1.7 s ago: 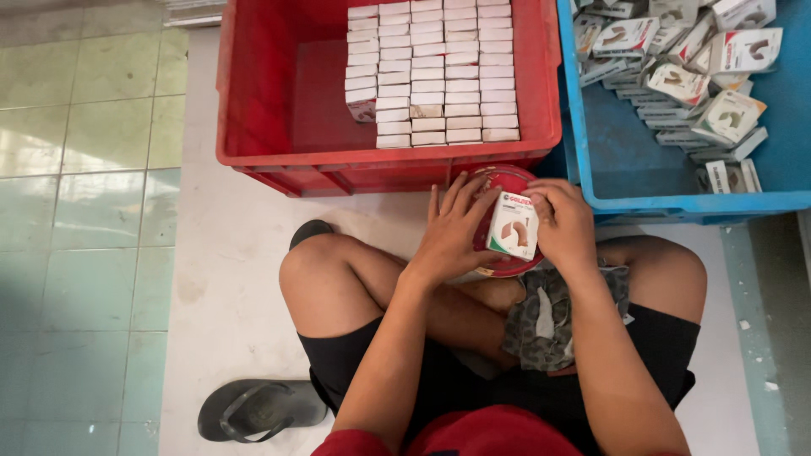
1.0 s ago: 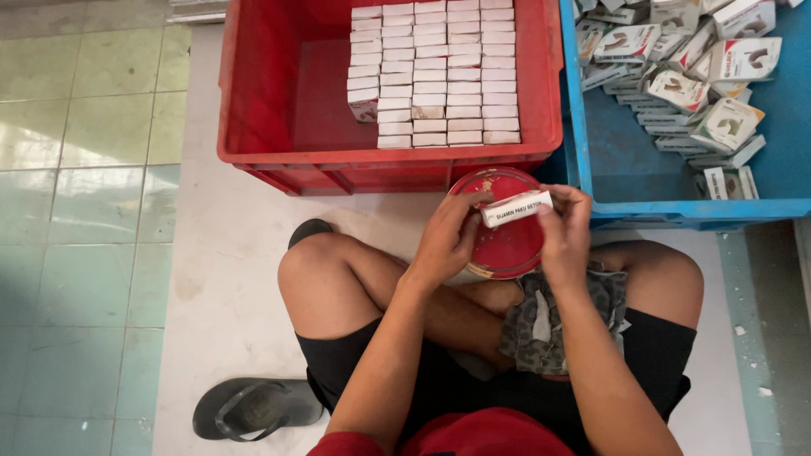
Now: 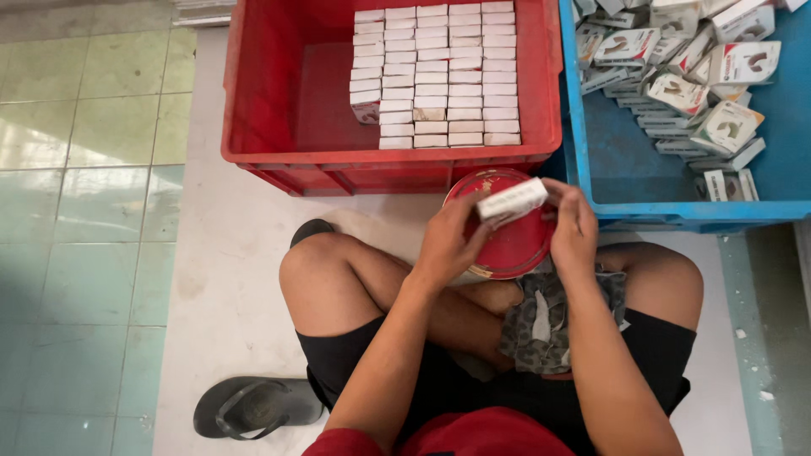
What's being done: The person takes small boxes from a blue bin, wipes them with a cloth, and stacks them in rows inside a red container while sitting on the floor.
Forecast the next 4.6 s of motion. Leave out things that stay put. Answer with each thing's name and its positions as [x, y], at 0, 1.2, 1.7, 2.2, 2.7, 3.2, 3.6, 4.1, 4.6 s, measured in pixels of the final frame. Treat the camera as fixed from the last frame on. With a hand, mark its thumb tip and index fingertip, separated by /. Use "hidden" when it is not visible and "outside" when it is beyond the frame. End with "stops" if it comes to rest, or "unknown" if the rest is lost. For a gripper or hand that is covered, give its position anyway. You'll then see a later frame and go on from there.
small white printed box: [512, 203] [417, 175] [361, 104] [367, 118] [372, 116] [366, 101] [363, 116] stops
left hand: [492, 225]/[487, 195] [398, 201]/[388, 134] [351, 95]/[356, 83] [356, 114]/[348, 122] [372, 127]/[355, 89] [382, 127]/[372, 86] [437, 168]/[442, 146] [545, 259]/[545, 249] [741, 179]/[751, 139]
right hand: [576, 194]/[546, 183] [446, 189]/[453, 142] [374, 111]/[365, 91] [385, 125]/[375, 108] [391, 153]/[386, 109] [387, 128]/[380, 87] [470, 146]/[459, 120] [532, 278]/[536, 238] [711, 169]/[720, 134]

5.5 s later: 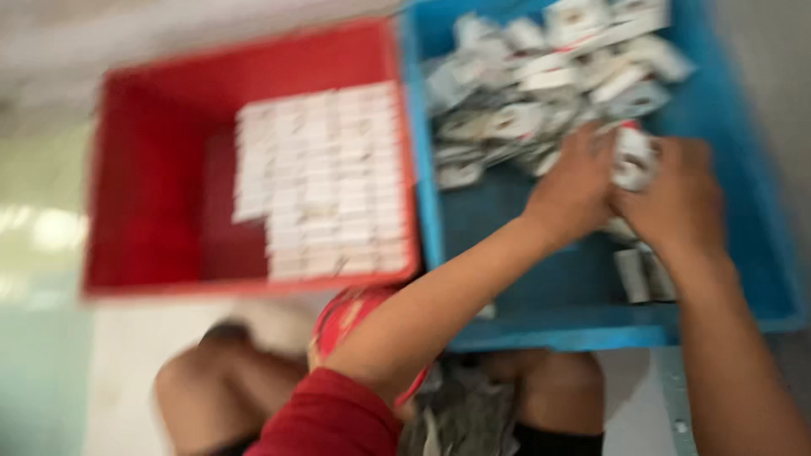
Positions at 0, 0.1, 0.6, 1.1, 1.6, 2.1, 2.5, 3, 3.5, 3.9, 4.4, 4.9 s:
small white printed box: [632, 158] [607, 195] [369, 374] [366, 365] [365, 367] [364, 370] [370, 364] [369, 355] [362, 366] [355, 375] [333, 381] [347, 365]
gray patterned cloth: [459, 412] [459, 412] [459, 412] [459, 412] [479, 416] [474, 423] [470, 443] [417, 366] [405, 380] outside [405, 444] [382, 380]
left hand: [623, 200]/[626, 125] [588, 226]/[590, 155] [364, 418]/[362, 343] [369, 401]/[360, 330] [371, 404]/[354, 325] [374, 410]/[355, 322] [376, 401]/[358, 320] [369, 387]/[364, 317] [369, 383]/[364, 316] [369, 404]/[343, 335] [361, 411]/[320, 348] [374, 402]/[350, 319]
right hand: [614, 181]/[656, 150] [590, 221]/[627, 180] [394, 395]/[383, 359] [390, 396]/[413, 344] [447, 419]/[444, 375] [422, 420]/[436, 369] [471, 422]/[465, 377] [400, 376]/[381, 343] [358, 396]/[342, 363] outside/[367, 431] outside/[377, 418] [372, 395]/[353, 359]

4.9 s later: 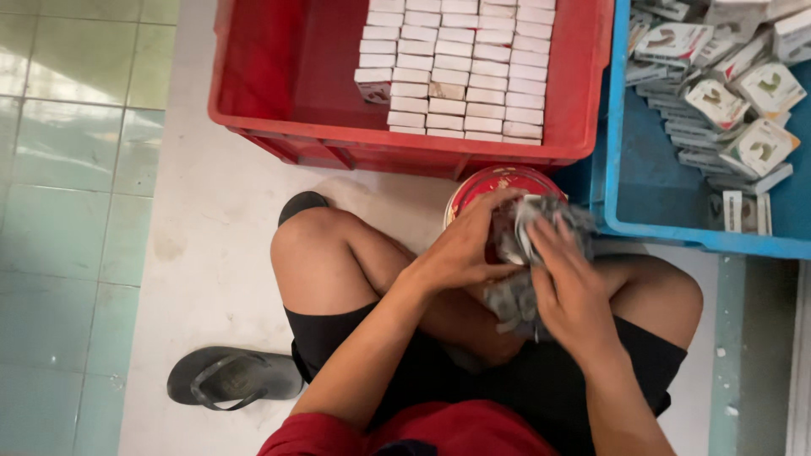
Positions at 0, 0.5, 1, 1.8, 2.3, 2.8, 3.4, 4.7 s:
small white printed box: [509, 232] [512, 233] [514, 235] [515, 228] [516, 225] [527, 236] hidden [533, 235]
gray patterned cloth: [535, 253] [542, 254] [565, 340] [544, 250] [538, 290] [587, 310] [562, 264] [565, 298]
left hand: [519, 273]/[517, 189] [509, 272]/[509, 193] [523, 273]/[529, 209] [484, 265]/[486, 190] [482, 262]/[515, 219] [514, 249]/[512, 211] [502, 237]/[504, 219] [525, 256]/[508, 211]
right hand: [534, 262]/[525, 224] [522, 254]/[516, 216] [563, 324]/[550, 283] [502, 231]/[490, 199] [524, 302]/[496, 278] [600, 286]/[598, 246] [524, 258]/[509, 223] [568, 259]/[560, 226]

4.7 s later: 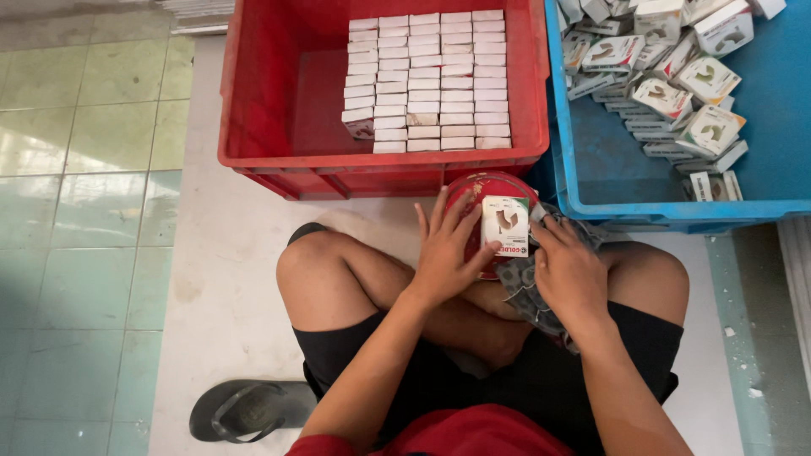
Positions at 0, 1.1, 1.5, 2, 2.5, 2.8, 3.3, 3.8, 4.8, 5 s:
small white printed box: [506, 227] [499, 205] [490, 223] [478, 226] [484, 234] [492, 228] [503, 225] [496, 227] [508, 222] [510, 226]
gray patterned cloth: [542, 279] [514, 237] [560, 293] [553, 313] [541, 322] stops
left hand: [501, 246]/[482, 210] [496, 250]/[491, 229] [484, 236]/[477, 208] [488, 229]/[473, 211] [487, 219]/[478, 206] [476, 209]/[478, 195] [494, 242]/[483, 190] [493, 243]/[474, 206] [489, 237]/[483, 206] [488, 241]/[485, 209]
right hand: [545, 247]/[533, 219] [511, 242]/[490, 208] [563, 274]/[547, 243] [507, 334]/[507, 318] [493, 250]/[516, 222] [501, 242]/[507, 236] [504, 225]/[523, 213] [517, 205]/[506, 196] [502, 230]/[541, 195] [487, 228]/[544, 189]

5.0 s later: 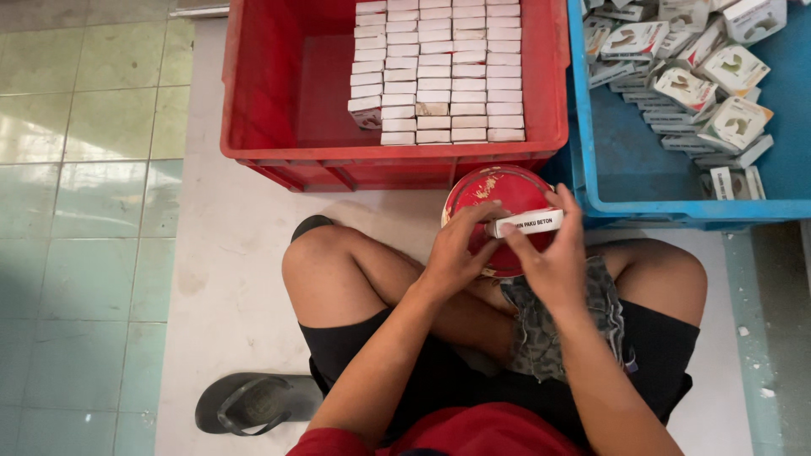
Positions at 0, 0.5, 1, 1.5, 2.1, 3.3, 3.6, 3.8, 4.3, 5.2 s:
small white printed box: [526, 225] [523, 226] [524, 212] [518, 223] [521, 226] [516, 227] [518, 220] [515, 222] [522, 217] [518, 207]
left hand: [501, 240]/[500, 207] [504, 243]/[503, 216] [513, 250]/[523, 230] [512, 245]/[506, 201] [506, 235]/[509, 220] [517, 239]/[491, 200] [514, 233]/[490, 217] [515, 234]/[498, 217] [503, 234]/[510, 220] [491, 208]/[497, 188]
right hand: [502, 227]/[562, 187] [555, 208]/[553, 183] [525, 228]/[560, 178] [516, 238]/[518, 189] [509, 240]/[529, 180] [539, 208]/[519, 215] [539, 198]/[527, 222] [539, 199]/[532, 199] [544, 199]/[549, 200] [551, 201]/[557, 182]

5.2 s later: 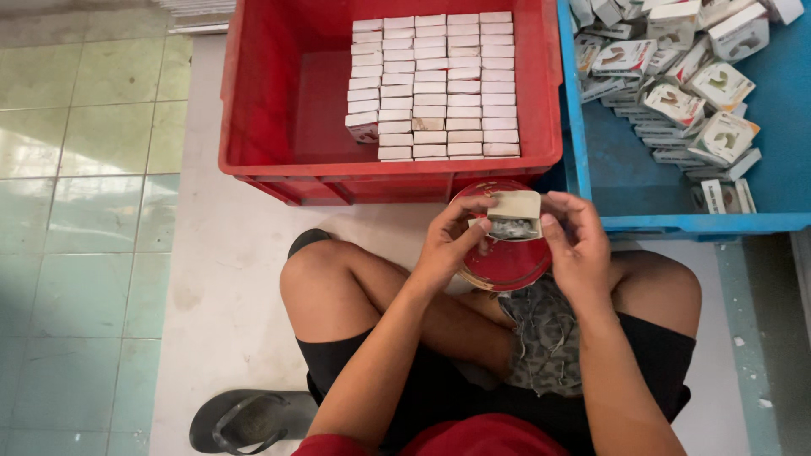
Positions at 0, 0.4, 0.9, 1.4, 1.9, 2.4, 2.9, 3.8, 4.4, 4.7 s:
small white printed box: [513, 220] [510, 223] [506, 226] [505, 229] [514, 242] [515, 244] [516, 245] [515, 246] [513, 234] [514, 230]
left hand: [487, 221]/[492, 202] [499, 232]/[492, 203] [505, 242]/[497, 206] [502, 239]/[496, 204] [503, 239]/[499, 208] [505, 241]/[500, 210] [505, 240]/[501, 210] [505, 241]/[500, 211] [480, 225]/[496, 213] [490, 230]/[483, 203]
right hand: [545, 214]/[551, 196] [535, 225]/[521, 228] [523, 239]/[527, 233] [525, 230]/[533, 228] [553, 206]/[555, 206] [556, 196]/[553, 208] [558, 197]/[552, 207] [557, 197]/[550, 210] [548, 233]/[547, 207] [546, 236]/[551, 204]

